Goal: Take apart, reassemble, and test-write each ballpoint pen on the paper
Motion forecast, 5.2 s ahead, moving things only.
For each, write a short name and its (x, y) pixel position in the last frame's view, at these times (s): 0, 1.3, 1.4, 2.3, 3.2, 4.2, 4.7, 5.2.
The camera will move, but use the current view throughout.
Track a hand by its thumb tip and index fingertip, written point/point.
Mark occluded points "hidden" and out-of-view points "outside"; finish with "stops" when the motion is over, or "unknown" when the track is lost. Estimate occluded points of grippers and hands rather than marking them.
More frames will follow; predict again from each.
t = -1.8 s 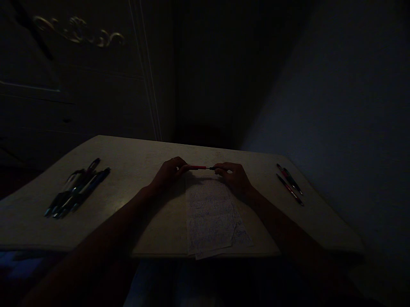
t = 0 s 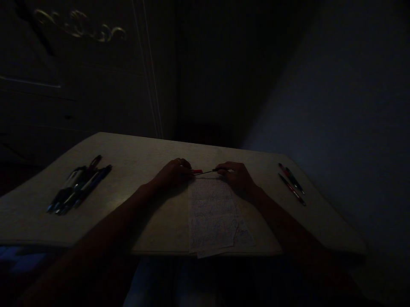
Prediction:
dark pen top with clip: (220, 169) (226, 167) (229, 164) (242, 165) stops
thin ink refill: (205, 172) (202, 171) (203, 171) (198, 166) (203, 174) stops
left hand: (191, 176)/(193, 177) (187, 170)/(191, 171) (187, 170)/(190, 171) (184, 163)/(191, 164) (192, 169)/(192, 169) (171, 168)/(174, 172) (177, 163)/(180, 165) (179, 159)/(182, 160)
right hand: (218, 171)/(214, 170) (224, 170)/(220, 167) (227, 166)/(224, 162) (244, 167)/(240, 166) (247, 162)/(241, 159) (219, 162)/(231, 176) (219, 155)/(229, 167) (218, 148)/(225, 163)

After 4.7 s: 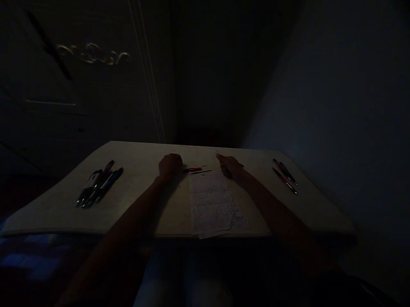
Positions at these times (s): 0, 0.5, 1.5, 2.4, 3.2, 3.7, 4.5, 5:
red pen barrel: (193, 170) (193, 170) (194, 169) (190, 161) (187, 164) hidden hidden (187, 165)
thin ink refill: (202, 172) (202, 172) (202, 172) (202, 172) (202, 172) (206, 169) (201, 170) (205, 159)
small pen spring: (204, 165) (204, 165) hidden (208, 160) (211, 165) hidden hidden (212, 167)
left hand: (179, 163)/(182, 165) (181, 160)/(183, 161) (192, 171)/(191, 170) (188, 164)/(188, 160) (188, 164)/(188, 163) (197, 172)/(199, 171) (194, 161)/(193, 162) (189, 157)/(185, 157)
right hand: (216, 154)/(225, 164) (215, 147)/(222, 160) (205, 164)/(202, 163) (210, 160)/(209, 162) (214, 163)/(211, 165) (213, 164)/(210, 166) (208, 168)/(207, 170) (214, 158)/(211, 161)

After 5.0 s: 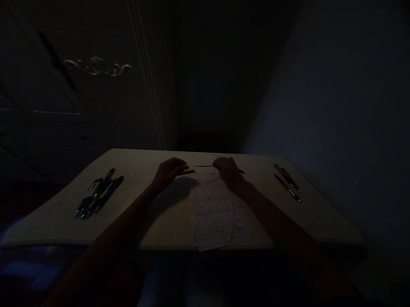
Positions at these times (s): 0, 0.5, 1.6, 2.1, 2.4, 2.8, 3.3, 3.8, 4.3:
left hand: (189, 165)/(185, 165) (189, 170)/(186, 168) (193, 168)/(193, 165) (192, 166)/(191, 166) (192, 163)/(190, 162) (194, 163)/(190, 163) (192, 166)/(191, 164) (192, 167)/(192, 166) (194, 170)/(193, 169)
right hand: (215, 165)/(212, 168) (214, 166)/(211, 165) (216, 166)/(215, 161) stops

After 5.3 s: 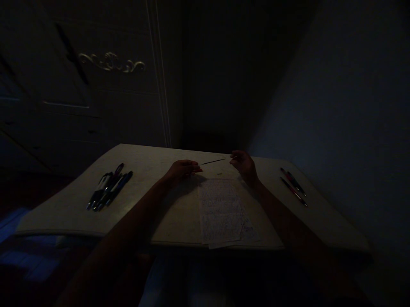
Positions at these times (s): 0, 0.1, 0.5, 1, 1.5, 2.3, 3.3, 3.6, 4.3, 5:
thin ink refill: (212, 161) (211, 162) (210, 162) (209, 164) (211, 166) (212, 166) (212, 167) (212, 168) (212, 170) (215, 165)
small pen spring: (219, 174) (219, 174) (222, 170) (226, 166) (225, 165) (225, 166) (224, 166) hidden hidden hidden
right hand: (231, 160)/(233, 153) (230, 164)/(230, 155) (223, 174)/(218, 166) (228, 165)/(226, 157) (228, 165)/(227, 156) (228, 165)/(226, 156) (228, 165)/(226, 156) (225, 167)/(222, 157) (222, 172)/(218, 161) (225, 167)/(224, 158)

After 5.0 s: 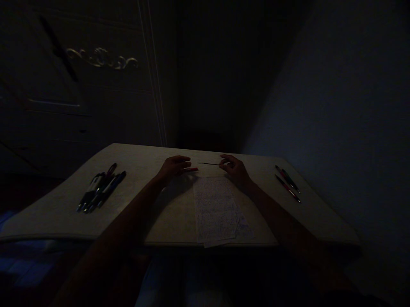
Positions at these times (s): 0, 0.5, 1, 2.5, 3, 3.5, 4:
left hand: (190, 164)/(189, 161) (186, 170)/(186, 170) (188, 167)/(188, 167) (188, 170)/(188, 168) (193, 172)/(193, 171) stops

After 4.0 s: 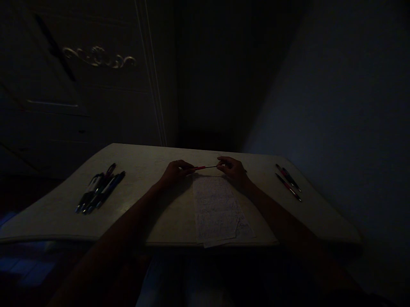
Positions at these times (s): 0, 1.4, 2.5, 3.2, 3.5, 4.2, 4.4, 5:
dark pen top with clip: (243, 170) (243, 170) (242, 162) (227, 165) (223, 167) (218, 170) stops
right hand: (218, 166)/(216, 159) (233, 154)/(234, 150) (242, 164)/(241, 164) (226, 167)/(224, 166) (223, 169)/(221, 168) (215, 172)/(212, 171) stops

